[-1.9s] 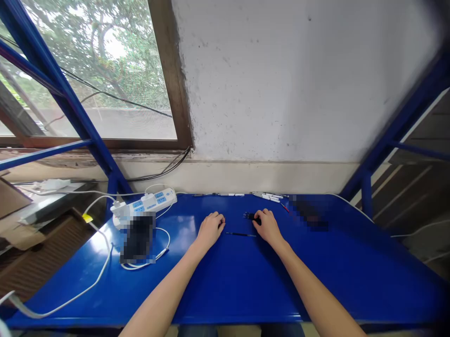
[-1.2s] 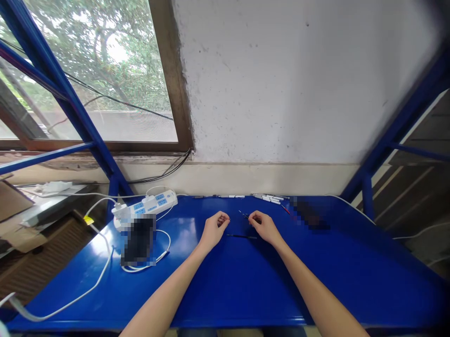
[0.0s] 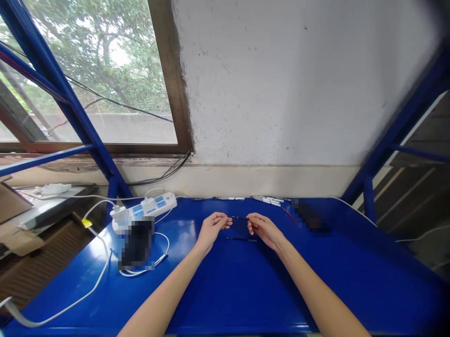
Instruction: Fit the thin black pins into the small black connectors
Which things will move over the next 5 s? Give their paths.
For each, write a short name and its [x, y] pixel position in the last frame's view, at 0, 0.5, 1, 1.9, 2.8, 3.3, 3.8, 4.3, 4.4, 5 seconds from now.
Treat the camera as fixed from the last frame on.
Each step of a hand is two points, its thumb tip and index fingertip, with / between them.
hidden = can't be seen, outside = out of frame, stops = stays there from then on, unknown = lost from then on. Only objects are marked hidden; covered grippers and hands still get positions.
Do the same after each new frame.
thin black pin: [244, 218] [241, 222] [242, 221] [242, 229] [241, 233] stops
left hand: [229, 217]/[227, 218] [234, 221]/[231, 222] [233, 220]/[230, 221] [235, 225]/[233, 229] [221, 224]/[225, 224] stops
right hand: [249, 217]/[247, 219] [247, 220]/[244, 222] [248, 219]/[245, 221] [240, 231]/[238, 231] [244, 232]/[240, 233] [251, 224]/[250, 224] [243, 238]/[241, 236] [242, 239]/[241, 237] [243, 239]/[241, 237] [251, 224]/[248, 224]

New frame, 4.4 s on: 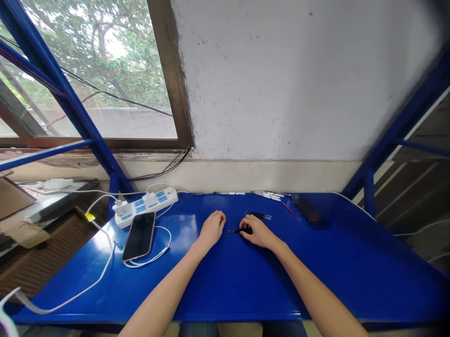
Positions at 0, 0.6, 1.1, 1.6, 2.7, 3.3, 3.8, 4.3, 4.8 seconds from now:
thin black pin: hidden hidden hidden [255, 219] [245, 215] [243, 216] [242, 220] [244, 220] [243, 225]
left hand: [223, 220]/[225, 222] [223, 219]/[226, 222] [224, 221]/[227, 222] [225, 221]/[228, 222] [231, 213]/[230, 215] [234, 216]/[232, 216] [235, 220]/[235, 224] [225, 216]/[229, 217] [221, 220]/[225, 218]
right hand: [243, 232]/[241, 231] [251, 218]/[248, 218] [257, 219]/[255, 217] [257, 220]/[255, 219] [248, 213]/[245, 215] [246, 216]/[243, 218] [242, 221]/[241, 222] [246, 222]/[243, 224] [241, 227]/[239, 225]

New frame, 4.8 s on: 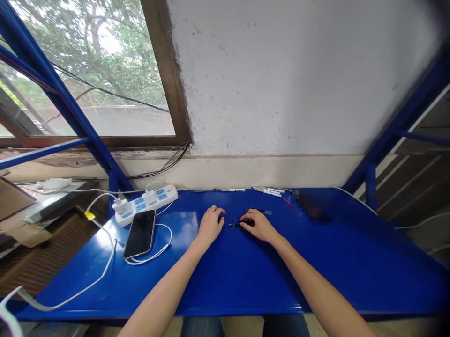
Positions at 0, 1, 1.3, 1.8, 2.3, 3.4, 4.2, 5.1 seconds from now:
thin black pin: hidden hidden hidden [256, 214] [255, 217] [255, 217] [251, 208] [244, 207]
left hand: [221, 217]/[226, 215] [222, 218]/[226, 215] [222, 219]/[227, 215] [221, 218]/[226, 214] [221, 218]/[226, 214] [222, 219]/[225, 221] [229, 210]/[228, 209] [230, 207]/[227, 208]
right hand: [241, 224]/[240, 222] [258, 215]/[255, 210] [258, 215]/[256, 211] [257, 216]/[256, 215] [257, 216]/[255, 217] [256, 218]/[256, 217] [251, 206]/[251, 210] [253, 205]/[247, 206]

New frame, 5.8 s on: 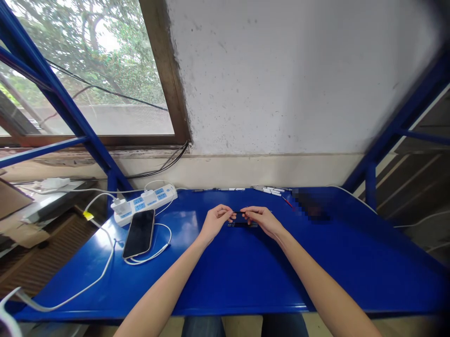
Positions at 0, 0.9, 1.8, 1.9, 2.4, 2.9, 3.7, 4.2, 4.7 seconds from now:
thin black pin: [242, 213] [246, 215] [242, 221] stops
thin black pin: hidden [259, 209] [259, 209] [259, 209] [259, 209] [259, 209] [252, 202] [248, 201] [245, 203]
left hand: [234, 211]/[232, 212] [221, 217]/[227, 211] [220, 217]/[226, 218] [219, 217]/[226, 217] [219, 217]/[222, 219] [226, 212]/[227, 214] [225, 204]/[225, 214] [226, 206]/[225, 204] [228, 206]/[226, 204]
right hand: [245, 213]/[241, 211] [250, 217]/[244, 217] [242, 225]/[238, 222] [242, 226]/[238, 222] [265, 210]/[263, 205] [266, 211]/[266, 209] [256, 204]/[255, 207] [258, 202]/[255, 201] [255, 202]/[251, 201]

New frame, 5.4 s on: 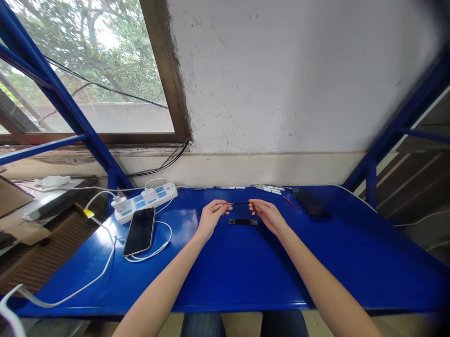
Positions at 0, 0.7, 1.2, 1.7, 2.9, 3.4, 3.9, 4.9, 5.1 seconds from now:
thin black pin: [243, 203] [243, 212] [243, 216] [242, 217] hidden hidden hidden hidden hidden
left hand: [229, 205]/[227, 203] [231, 208]/[232, 207] [225, 214]/[229, 214] [226, 215]/[231, 214] [234, 224]/[235, 210] [223, 217]/[220, 206] [221, 215]/[219, 205] [216, 214]/[220, 212] [216, 214]/[220, 213]
right hand: [254, 202]/[249, 201] [245, 213]/[243, 214] [251, 216]/[247, 216] [245, 223]/[242, 219] [237, 224]/[238, 209] [248, 215]/[251, 203] [252, 214]/[252, 202] [257, 212]/[256, 212] [257, 213]/[256, 213]

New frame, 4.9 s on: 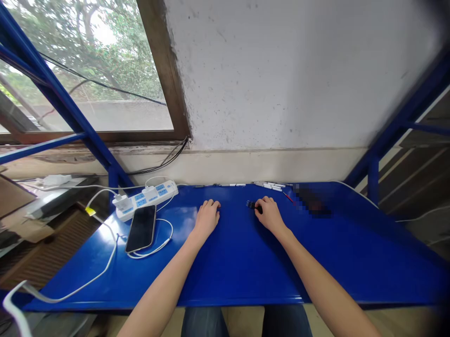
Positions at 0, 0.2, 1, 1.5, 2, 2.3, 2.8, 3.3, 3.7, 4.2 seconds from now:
thin black pin: hidden hidden [253, 207] [250, 203] [246, 200] [244, 201] [243, 204] [243, 208] [243, 219] [242, 223]
left hand: [216, 211]/[220, 209] [216, 212]/[220, 210] [223, 209]/[225, 211] [231, 207]/[229, 205] [229, 200]/[228, 210] [232, 204]/[230, 203] [233, 206]/[230, 204] [235, 207]/[233, 212] [235, 212]/[232, 220] [214, 210]/[219, 207]
right hand: [258, 209]/[256, 208] [257, 210]/[256, 210] [252, 208]/[251, 211] [250, 203]/[250, 205] [252, 203]/[247, 200] [251, 201]/[246, 201] [250, 202]/[244, 202] [248, 206]/[241, 206] [242, 221]/[238, 221] [244, 224]/[240, 225]

